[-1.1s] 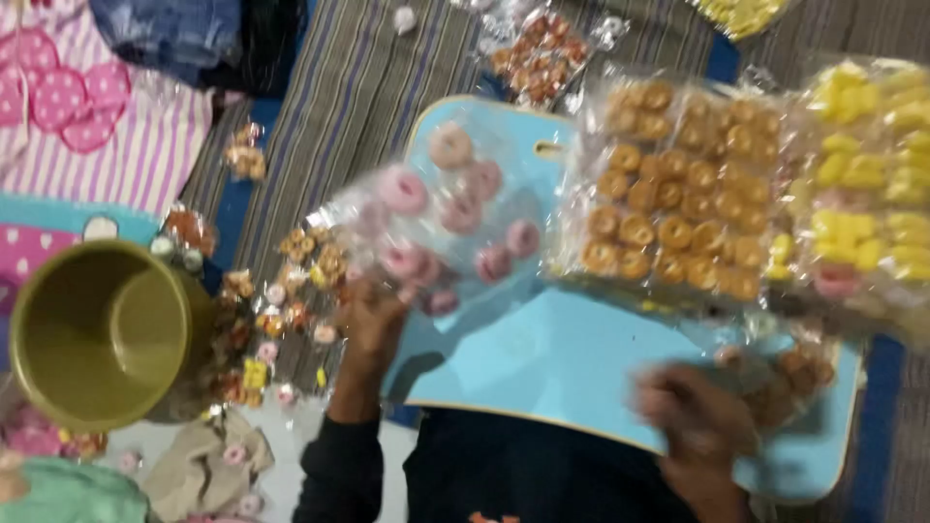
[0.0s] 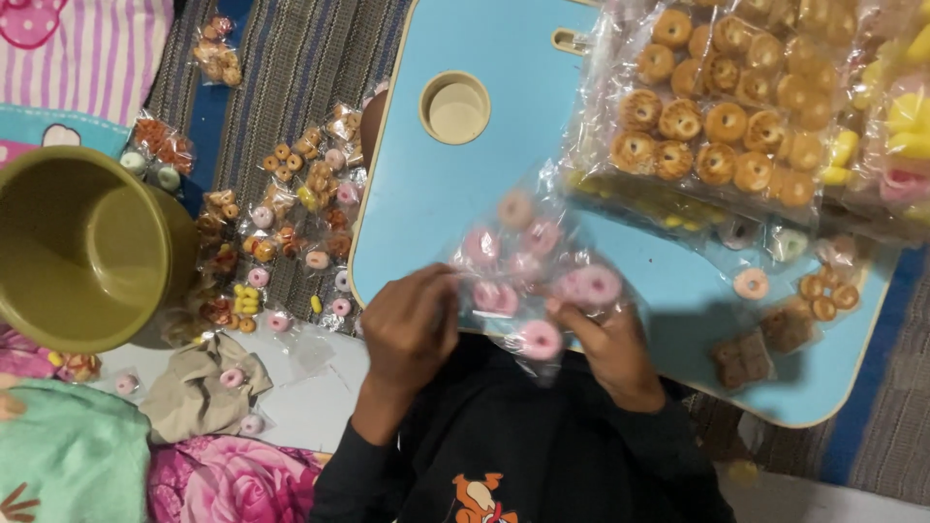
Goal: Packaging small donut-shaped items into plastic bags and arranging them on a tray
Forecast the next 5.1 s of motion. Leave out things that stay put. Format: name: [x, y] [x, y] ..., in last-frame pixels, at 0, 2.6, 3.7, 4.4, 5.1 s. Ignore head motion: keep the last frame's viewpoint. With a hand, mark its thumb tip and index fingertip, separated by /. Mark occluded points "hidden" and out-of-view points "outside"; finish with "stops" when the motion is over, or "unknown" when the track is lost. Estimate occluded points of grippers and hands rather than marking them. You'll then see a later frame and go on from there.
clear plastic bag: [538, 279] [450, 263] [453, 242] [443, 222] [472, 229]
left hand: [460, 281]/[461, 284] [325, 202]/[318, 194] [451, 216]/[404, 138] [414, 221]/[367, 161] [340, 291]/[320, 276]
right hand: [544, 300]/[552, 277] [298, 173]/[247, 83] [427, 184]/[434, 117] [449, 276]/[444, 214] [471, 274]/[473, 215]

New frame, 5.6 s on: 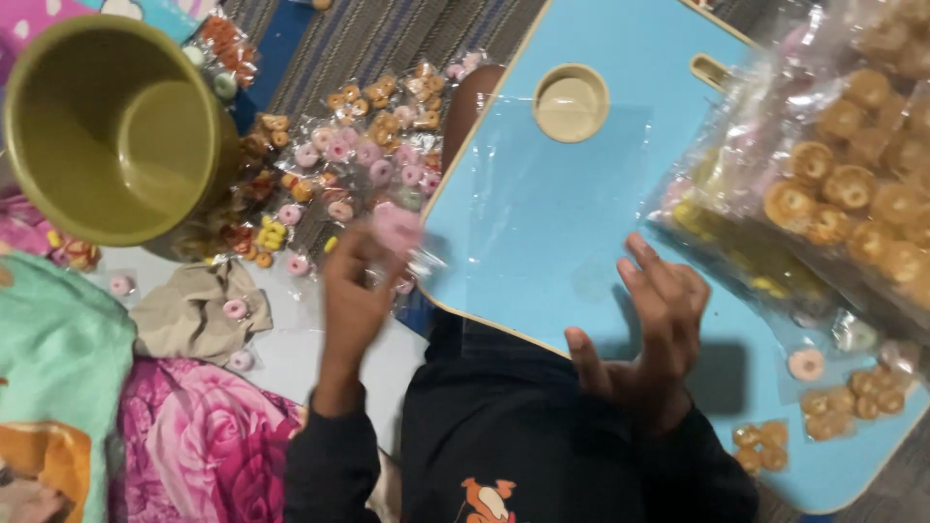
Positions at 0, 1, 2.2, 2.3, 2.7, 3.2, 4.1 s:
clear plastic bag: [552, 218] [552, 218] [552, 218] [552, 218] [565, 217] [563, 193] [570, 190]
wrapped bright pink donut: [397, 228] [701, 299] stops
wrapped pale pink donut: hidden hidden [822, 379] [787, 351] [732, 357] [727, 359] [685, 344]
left hand: [422, 251]/[406, 246] [411, 284]/[372, 256] [667, 344]/[666, 296] [586, 293]/[569, 256] [571, 314]/[564, 276] [596, 288]/[593, 283] [597, 305]/[630, 270]
right hand: [554, 336]/[615, 260] [721, 339]/[721, 335] [769, 372]/[845, 347] [797, 383]/[868, 352] [819, 345]/[821, 329] [722, 364]/[764, 373] [653, 341]/[682, 324]

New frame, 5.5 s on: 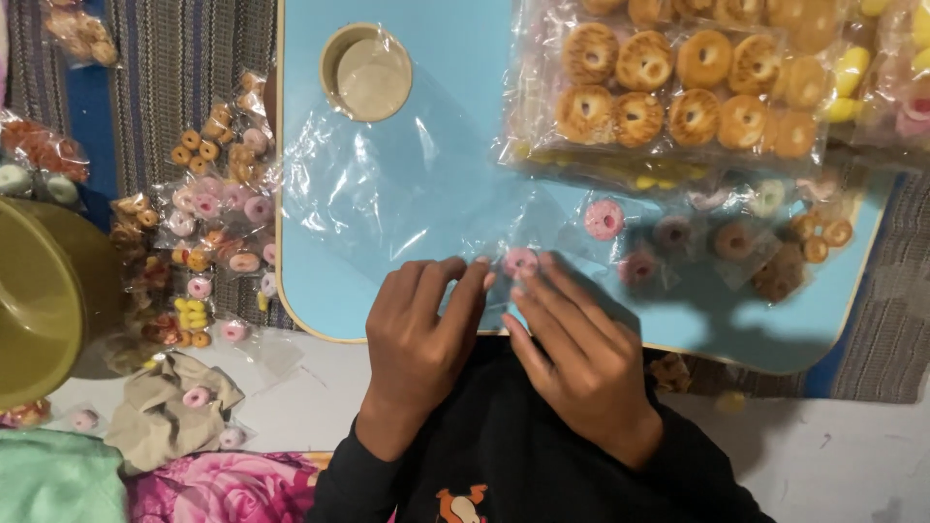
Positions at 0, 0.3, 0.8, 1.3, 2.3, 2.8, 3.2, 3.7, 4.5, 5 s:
clear plastic bag: [407, 189] [429, 170] [424, 185] [409, 88] [377, 204] [394, 199] [393, 188] [417, 182] [421, 204] [430, 195]
wrapped bright pink donut: [603, 219] [603, 219] [603, 219] [603, 219] [603, 219] [603, 219] [603, 219] [603, 219] [583, 321] [539, 352]
wrapped pale pink donut: [520, 263] [511, 233] [527, 202] [453, 132] [400, 132] [413, 113] [407, 93] stops
left hand: [487, 275]/[481, 264] [517, 285]/[519, 266] [458, 289]/[462, 286] [508, 249]/[501, 229] [461, 312]/[424, 255] [381, 210]/[338, 155] [379, 213]/[347, 159] [434, 233]/[378, 161] [476, 303]/[470, 305] [481, 303]/[479, 300]
right hand: [505, 310]/[510, 291] [511, 297]/[493, 258] [555, 290]/[545, 260] [470, 271]/[462, 191] [412, 206]/[385, 149] [401, 230]/[380, 161] [390, 218]/[385, 146] [580, 336]/[582, 334] [605, 346]/[603, 342] [562, 373]/[576, 376]

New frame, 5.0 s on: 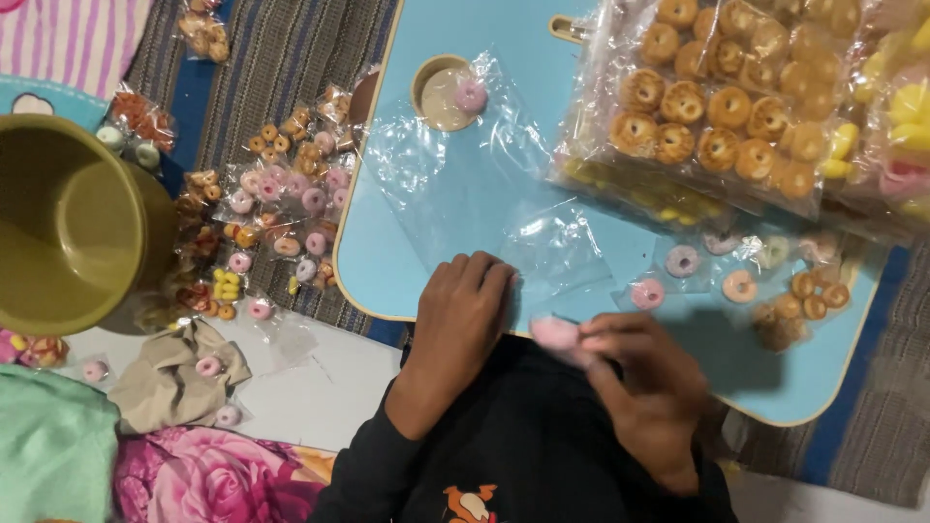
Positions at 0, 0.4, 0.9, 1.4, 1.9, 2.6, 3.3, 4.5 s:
clear plastic bag: [480, 182] [473, 167] [464, 171] [455, 186] [449, 182] [459, 182] [517, 161] [461, 152]
wrapped bright pink donut: [554, 333] [543, 282] [469, 216] [447, 186] [418, 149] [422, 130] [451, 110] [451, 110]
wrapped pink donut: [647, 292] [647, 292] [647, 292] [647, 292] [647, 292] [647, 292] [647, 292] [545, 262]
left hand: [508, 281]/[506, 280] [508, 260]/[507, 261] [524, 264]/[520, 265] [452, 231]/[440, 210] [406, 187]/[374, 136] [409, 189]/[397, 136] [520, 245]/[495, 191] [517, 255]/[520, 248]
right hand: [574, 346]/[588, 347] [563, 302]/[555, 294] [504, 291]/[489, 250] [464, 258]/[448, 199] [412, 225]/[405, 155] [420, 223]/[415, 150] [648, 313]/[681, 285] [552, 300]/[552, 276]

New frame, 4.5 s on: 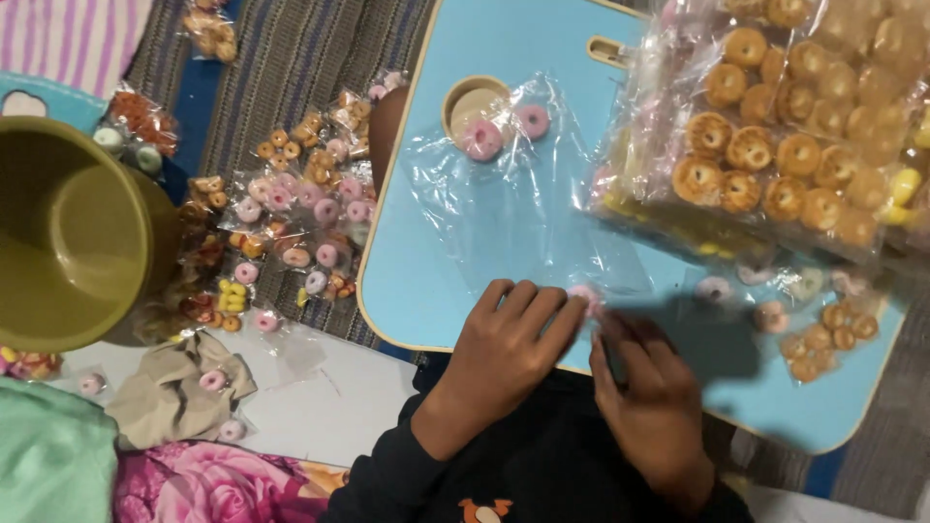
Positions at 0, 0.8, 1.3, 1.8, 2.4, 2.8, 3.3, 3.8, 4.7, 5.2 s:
clear plastic bag: [516, 196] [519, 214] [502, 217] [508, 225] [500, 218] [498, 215] [500, 218] [556, 221] [565, 203] [550, 208]
wrapped pink donut: [583, 299] [496, 229] [484, 218] [461, 194] hidden hidden hidden [443, 139] stops
wrapped lilac donut: [713, 289] [713, 289] [713, 289] [713, 289] [713, 289] [713, 289] [713, 289] [713, 289] [592, 339] [552, 239]
left hand: [573, 307]/[574, 298] [583, 319]/[581, 318] [449, 182]/[459, 156] [466, 188]/[467, 146] [455, 184]/[466, 133] [451, 193]/[456, 127] [463, 193]/[469, 132] [514, 210]/[519, 139] [616, 304]/[620, 289] [619, 317]/[631, 295]
right hand: [595, 343]/[596, 320] [521, 294]/[486, 250] [495, 287]/[494, 247] [473, 271]/[468, 218] [468, 257]/[462, 204] [465, 252]/[460, 200] [476, 259]/[470, 199] [732, 333]/[753, 332] [604, 366]/[612, 326] [559, 321]/[559, 266]

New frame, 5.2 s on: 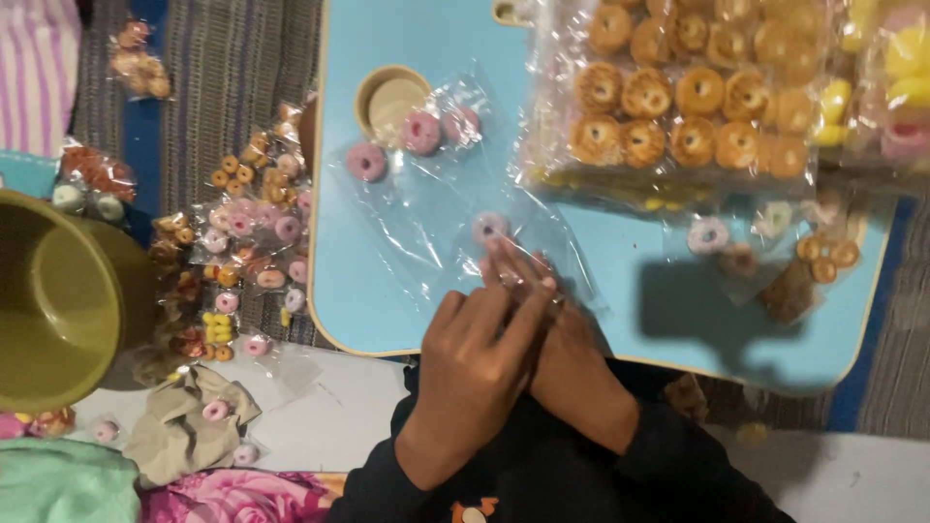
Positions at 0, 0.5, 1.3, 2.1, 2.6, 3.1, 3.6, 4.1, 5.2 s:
clear plastic bag: [458, 203] [394, 230] [498, 196] [440, 185] [432, 187] [422, 176] [464, 198] [497, 204] [419, 210]
wrapped lilac donut: [490, 228] [457, 159] hidden [475, 144] stops
wrapped lilac donut: [708, 235] [708, 235] [708, 235] [519, 309] [470, 255] [430, 173] [409, 177] stops
wrapped peach donut: [738, 260] [738, 260] [738, 260] [738, 260] [738, 260] [738, 260] [738, 260] [731, 260] [416, 230]
left hand: [537, 308]/[547, 282] [542, 336]/[516, 298] [522, 288]/[490, 220] [493, 306]/[494, 291] [489, 302]/[494, 287] [512, 294]/[516, 267] [523, 329]/[492, 247] [506, 303]/[518, 285] [487, 316]/[486, 293]
right hand: [499, 315]/[487, 259] [406, 282]/[411, 215] [698, 257]/[759, 230] [519, 339]/[529, 311] [471, 335]/[472, 283] [415, 257]/[414, 194] [561, 356]/[552, 323] [726, 275]/[778, 247] [442, 314]/[417, 253]

